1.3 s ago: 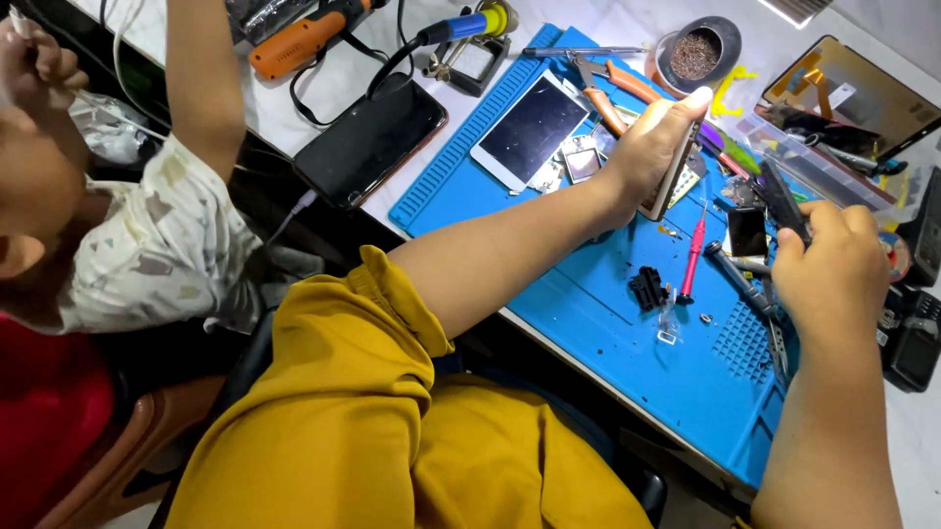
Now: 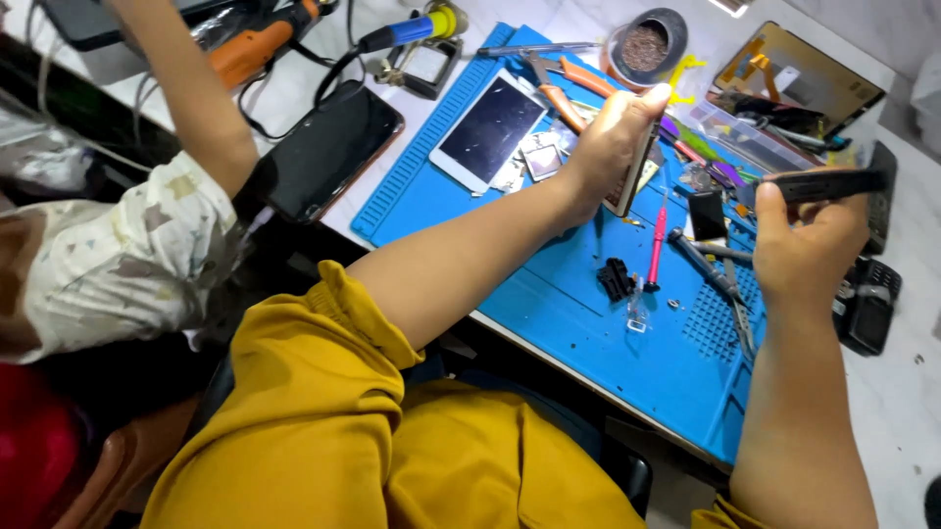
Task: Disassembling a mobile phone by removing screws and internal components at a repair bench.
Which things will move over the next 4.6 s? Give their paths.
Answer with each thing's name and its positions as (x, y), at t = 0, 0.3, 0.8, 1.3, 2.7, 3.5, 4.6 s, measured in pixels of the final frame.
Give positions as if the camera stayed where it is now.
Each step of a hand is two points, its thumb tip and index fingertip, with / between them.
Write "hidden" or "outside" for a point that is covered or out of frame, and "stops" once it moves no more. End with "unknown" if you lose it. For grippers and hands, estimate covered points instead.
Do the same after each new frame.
smartphone with gold frame: (635, 166) (663, 194) (661, 207) (663, 209) (660, 194) (654, 185) (664, 198)
black-handled pry knife: (820, 185) (821, 220) (743, 231) (747, 234) (683, 264) (661, 268) (760, 233)
left hand: (663, 89)/(659, 117) (679, 127)/(673, 146) (677, 146)/(661, 155) (681, 145)/(661, 154) (669, 127)/(655, 167) (665, 125)/(652, 138) (682, 141)/(663, 147)
right hand: (770, 185)/(795, 175) (768, 188)/(774, 175) (695, 203)/(720, 198) (704, 196)/(724, 203) (687, 231)/(699, 253) (676, 224)/(669, 233) (708, 206)/(728, 207)

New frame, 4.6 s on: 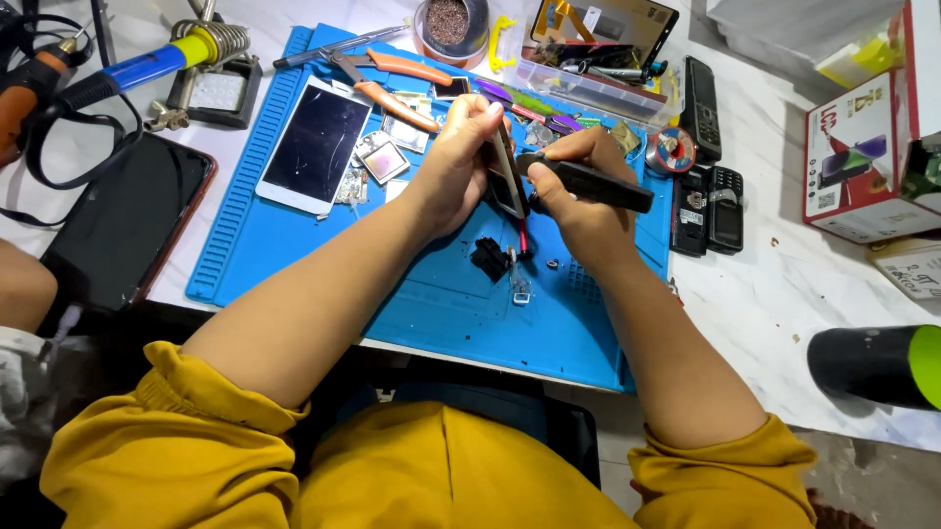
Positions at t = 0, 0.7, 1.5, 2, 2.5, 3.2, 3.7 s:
smartphone with gold frame: (503, 169) (520, 194) (512, 190) (517, 195) stops
black-handled pry knife: (588, 181) (587, 205) (546, 215) (585, 191) (568, 207) (558, 212) (599, 171)
left hand: (498, 109)/(487, 119) (493, 128)/(505, 143) (492, 124)/(506, 141) (513, 131)/(519, 140) (504, 130)/(513, 142) (505, 135)/(510, 146) (519, 142)/(516, 144)
right hand: (535, 167)/(553, 163) (542, 164)/(563, 170) (516, 174)/(530, 184) (529, 154)/(556, 157) (525, 174)/(547, 173) (532, 170)/(544, 180) (545, 156)/(565, 154)

